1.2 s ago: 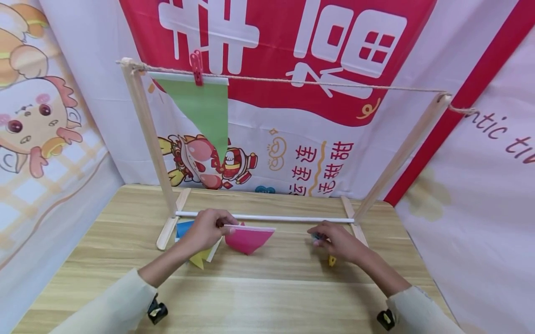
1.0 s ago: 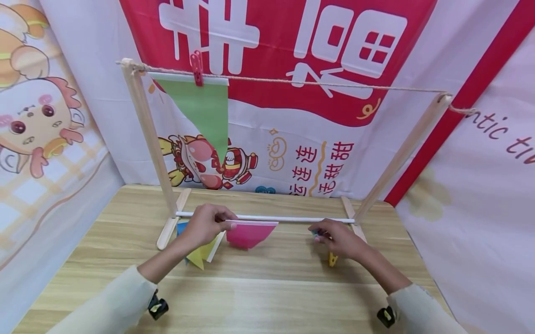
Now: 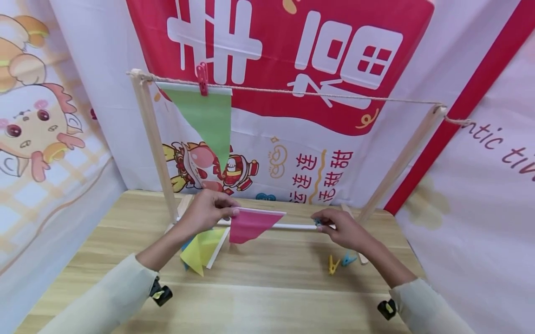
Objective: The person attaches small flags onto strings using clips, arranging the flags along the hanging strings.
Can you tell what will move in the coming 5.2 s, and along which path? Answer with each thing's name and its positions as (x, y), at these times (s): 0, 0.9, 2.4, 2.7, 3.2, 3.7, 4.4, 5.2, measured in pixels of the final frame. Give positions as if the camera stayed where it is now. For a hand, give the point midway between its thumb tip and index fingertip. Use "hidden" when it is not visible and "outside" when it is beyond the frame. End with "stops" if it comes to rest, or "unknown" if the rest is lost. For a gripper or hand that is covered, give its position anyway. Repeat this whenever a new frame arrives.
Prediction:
pink triangular flag: (252, 224) (259, 202) (263, 181) (263, 178) (263, 169) (260, 161) (258, 150) (259, 136)
light blue clothespin: (318, 224) (320, 205) (317, 196) (315, 190) (312, 180) (309, 169) (306, 154) (299, 137)
left hand: (235, 209) (242, 187) (242, 164) (242, 160) (242, 150) (239, 141) (236, 129) (235, 116)
right hand: (309, 223) (311, 208) (309, 198) (306, 194) (303, 184) (300, 172) (297, 157) (291, 141)

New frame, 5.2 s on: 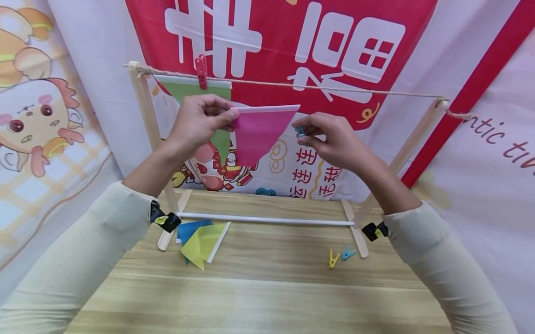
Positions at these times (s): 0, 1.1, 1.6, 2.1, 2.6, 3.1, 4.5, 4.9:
pink triangular flag: (259, 130) (255, 119) (257, 112) stops
light blue clothespin: (299, 131) (292, 101) (288, 83) (280, 69) (271, 67) (265, 73) (265, 80) (264, 81)
left hand: (234, 110) (233, 91) (231, 87) stops
right hand: (291, 135) (283, 104) (276, 76) (270, 55) (263, 47) (258, 52) (257, 65) (262, 66)

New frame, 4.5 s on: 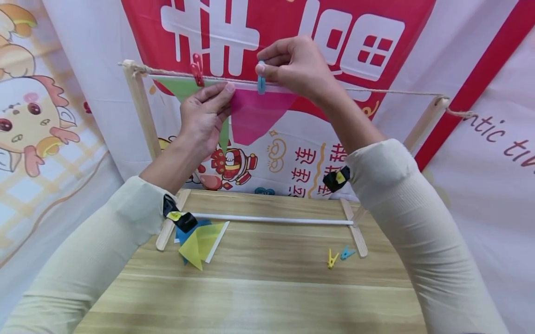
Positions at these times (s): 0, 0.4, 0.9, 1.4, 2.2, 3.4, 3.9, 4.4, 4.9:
left hand: (226, 82) (225, 84) (220, 90) (219, 97) (219, 103) (222, 119) (220, 126) (220, 135) (221, 144)
right hand: (254, 63) (259, 64) (268, 59) (272, 59) (268, 77) (276, 120) (282, 134) (289, 145) (295, 157)

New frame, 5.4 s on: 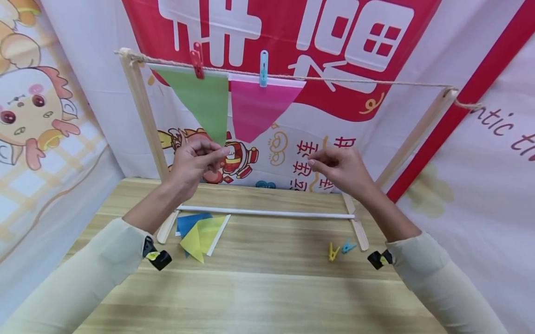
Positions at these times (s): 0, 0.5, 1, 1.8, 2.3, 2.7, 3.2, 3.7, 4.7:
left hand: (222, 149) (223, 160) (222, 168) (223, 180) (225, 190) (225, 198) (223, 212) (220, 222) (214, 242)
right hand: (304, 162) (304, 173) (308, 185) (312, 200) (315, 212) (320, 220) (327, 233) (332, 242) (326, 245)

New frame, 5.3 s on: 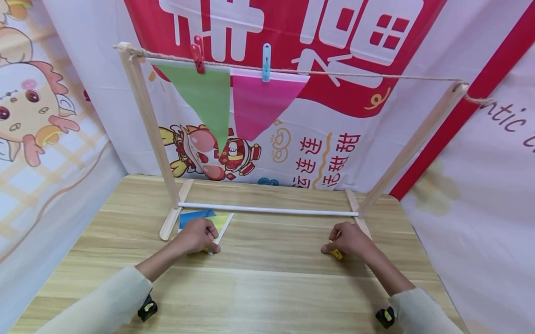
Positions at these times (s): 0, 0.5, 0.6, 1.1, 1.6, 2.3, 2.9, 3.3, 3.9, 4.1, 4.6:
yellow triangular flag: (215, 228) (215, 228) (215, 227) (217, 225) (220, 224) (225, 223) (232, 216) (235, 211) (241, 204) (243, 201) (247, 192)
yellow clothespin: (335, 252) (335, 252) (336, 251) (335, 251) (332, 249) (331, 247) (331, 242) (332, 238) (334, 227) (334, 224) (335, 211)
left hand: (215, 244) (213, 244) (213, 243) (207, 238) (206, 234) (212, 225) (215, 217) (218, 205) (223, 193) (225, 190) (230, 181)
right hand: (323, 246) (321, 247) (320, 248) (320, 247) (319, 246) (318, 243) (318, 236) (319, 233) (321, 222) (322, 218) (322, 206)

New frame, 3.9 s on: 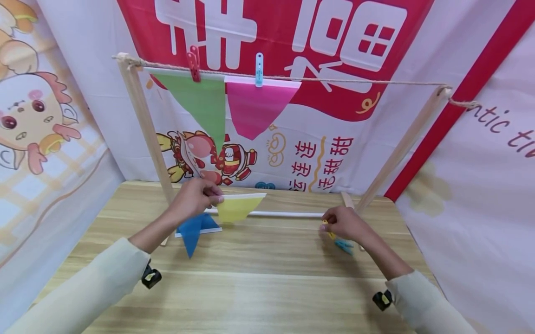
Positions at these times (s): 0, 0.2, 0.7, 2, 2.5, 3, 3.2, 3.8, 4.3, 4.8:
yellow triangular flag: (237, 207) (239, 204) (243, 196) (255, 184) (264, 175) (268, 171) (270, 169) (278, 164) (283, 155) (289, 150)
yellow clothespin: (329, 229) (330, 225) (330, 213) (330, 186) (330, 175) (332, 169) (333, 167) (334, 159) (336, 152) (335, 146)
left hand: (220, 198) (222, 194) (226, 185) (239, 172) (246, 165) (250, 157) (251, 154) (257, 146) (262, 137) (270, 130)
right hand: (317, 225) (317, 221) (318, 208) (317, 183) (318, 172) (319, 166) (320, 163) (320, 156) (321, 148) (320, 141)

